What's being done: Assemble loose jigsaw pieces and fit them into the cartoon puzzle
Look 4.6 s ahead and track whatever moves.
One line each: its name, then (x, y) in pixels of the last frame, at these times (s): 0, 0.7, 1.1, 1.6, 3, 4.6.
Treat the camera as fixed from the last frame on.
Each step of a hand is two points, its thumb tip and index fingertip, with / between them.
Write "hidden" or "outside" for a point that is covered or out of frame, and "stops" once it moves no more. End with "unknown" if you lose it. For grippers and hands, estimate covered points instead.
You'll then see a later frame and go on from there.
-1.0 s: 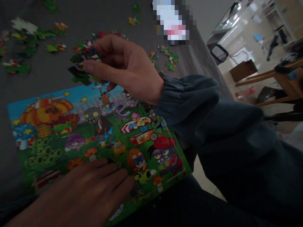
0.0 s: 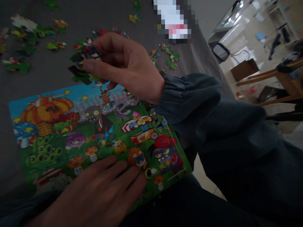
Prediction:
purple zombie-face jigsaw piece: (86, 54) (86, 54) (87, 55) (87, 51) (78, 81) (84, 93)
red and purple jigsaw piece: hidden hidden hidden (65, 108) (44, 107) hidden
green and black jigsaw piece: (79, 73) (79, 73) (80, 72) (83, 66) hidden hidden
left hand: (124, 180)/(141, 181) (119, 183)/(140, 178) (129, 176)/(122, 184) (61, 87)/(74, 102) (60, 102)/(83, 100) unknown
right hand: (81, 66)/(89, 57) (81, 67)/(90, 57) (84, 64)/(92, 55) (78, 63)/(97, 55) (55, 80)/(91, 84) (74, 99)/(94, 91)

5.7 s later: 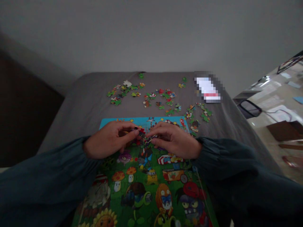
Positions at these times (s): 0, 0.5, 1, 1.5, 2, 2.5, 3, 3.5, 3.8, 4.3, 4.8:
purple zombie-face jigsaw piece: (151, 138) (155, 136) (153, 132) (152, 133) (149, 132) (149, 134) (147, 134) (139, 126) (137, 125) stops
red and purple jigsaw piece: (139, 132) (136, 128) (141, 132) (141, 128) (142, 129) (143, 128) (142, 128) (133, 118) (131, 117) stops
red and green jigsaw piece: hidden hidden hidden hidden hidden hidden hidden (143, 154) (147, 163) hidden hidden
left hand: (144, 133)/(142, 138) (140, 130)/(139, 132) (143, 132)/(143, 130) (142, 129)/(142, 121) (144, 129)/(146, 124) (147, 132)/(145, 126) (148, 134)/(145, 126) (139, 123)/(137, 114) (139, 123)/(137, 114) (138, 123)/(136, 113) (138, 123)/(135, 112)
right hand: (151, 142)/(145, 141) (153, 141)/(146, 140) (153, 135)/(149, 132) (152, 138)/(150, 130) (151, 135)/(151, 131) (149, 139)/(152, 137) (148, 141)/(150, 140) (146, 159)/(140, 150) (148, 167)/(144, 160) (144, 162)/(145, 149) (140, 153)/(138, 148)

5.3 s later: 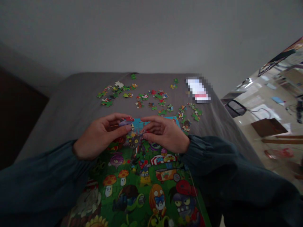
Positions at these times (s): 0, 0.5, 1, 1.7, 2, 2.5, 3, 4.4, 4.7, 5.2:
purple zombie-face jigsaw piece: (132, 132) (132, 134) (132, 134) (132, 135) (136, 137) stops
red and purple jigsaw piece: (126, 122) (127, 122) (127, 123) (127, 124) (130, 128) (132, 129) (130, 127) (132, 128) stops
red and green jigsaw piece: hidden hidden hidden hidden hidden hidden (143, 135) (146, 135) (146, 135) (145, 125)
left hand: (133, 128)/(131, 121) (134, 129)/(133, 122) (135, 130)/(133, 121) (135, 131)/(133, 123) (138, 136)/(137, 129) (139, 137)/(136, 130) (138, 134)/(133, 127) (139, 135)/(137, 129) stops
right hand: (142, 138)/(139, 122) (143, 140)/(141, 131) (146, 140)/(141, 132) (143, 159)/(135, 145) (143, 139)/(137, 131) (141, 138)/(142, 133) (140, 137)/(149, 134) (142, 143)/(138, 137) (141, 142)/(139, 137) (144, 129)/(146, 129)

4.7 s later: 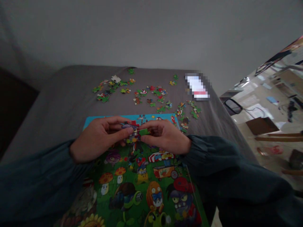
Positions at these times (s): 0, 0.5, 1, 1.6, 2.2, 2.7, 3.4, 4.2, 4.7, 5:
red and green jigsaw piece: (143, 132) (143, 122) (142, 121) (145, 123) (139, 163) (136, 165) (142, 131) hidden hidden hidden
left hand: (135, 131)/(134, 126) (136, 132)/(136, 125) (137, 134)/(137, 125) (132, 126)/(133, 122) (133, 125)/(132, 122) (133, 126)/(133, 119) (135, 133)/(134, 123) (137, 131)/(133, 125) (138, 132)/(133, 127) (139, 131)/(135, 127)
right hand: (139, 140)/(136, 134) (142, 126)/(144, 127) (140, 127)/(147, 130) (144, 132)/(147, 129) (142, 172)/(137, 158) (137, 179)/(133, 162) (141, 136)/(143, 123) (140, 139)/(139, 123) stops

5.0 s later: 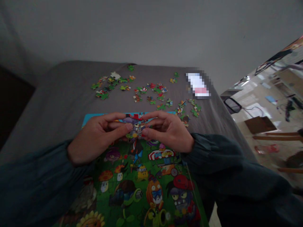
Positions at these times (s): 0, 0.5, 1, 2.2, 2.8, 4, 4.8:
purple zombie-face jigsaw piece: (135, 131) (137, 129) (134, 128) (124, 120) (120, 118) (130, 129) (130, 129)
red and purple jigsaw piece: (131, 120) (133, 121) (130, 121) (121, 114) (117, 112) (126, 121) (124, 122)
left hand: (138, 129)/(135, 125) (139, 133)/(135, 127) (139, 133)/(136, 124) (131, 124)/(127, 106) (130, 122)/(127, 105) (140, 134)/(136, 115) (137, 134)/(135, 118)
right hand: (140, 135)/(140, 122) (140, 134)/(138, 122) (141, 133)/(139, 120) (149, 138)/(144, 130) (145, 142)/(140, 128) (139, 143)/(149, 143) (139, 137)/(141, 143)

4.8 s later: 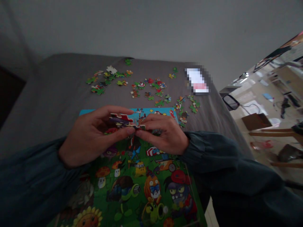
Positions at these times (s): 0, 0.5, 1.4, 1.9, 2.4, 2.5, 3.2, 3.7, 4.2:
purple zombie-face jigsaw piece: (127, 125) (137, 111) (138, 111) (132, 118) (130, 120) (129, 120) (130, 120) (129, 121) (129, 124)
red and purple jigsaw piece: (121, 118) (132, 102) (136, 101) (129, 110) (127, 112) (126, 113) (126, 114) (126, 115) (126, 118)
red and green jigsaw piece: (140, 127) (150, 115) (153, 115) (149, 120) (147, 121) (145, 122) stops
green and black jigsaw piece: hidden hidden (124, 138) (111, 104) (107, 109) (106, 108) (101, 112) (97, 116) (95, 119)
left hand: (134, 130)/(132, 113) (122, 155)/(130, 131) (122, 138)/(122, 138) (117, 113)/(111, 107) (119, 117)/(107, 109) (119, 116)/(105, 105) (114, 118)/(107, 105) (113, 120)/(106, 112) (112, 122)/(105, 111)
right hand: (136, 133)/(138, 140) (142, 122)/(149, 131) (146, 121)/(153, 130) (143, 126)/(149, 133) (141, 128)/(148, 135) (140, 130)/(146, 135) (138, 129)/(143, 133) (138, 130)/(141, 133) (138, 130)/(141, 134)

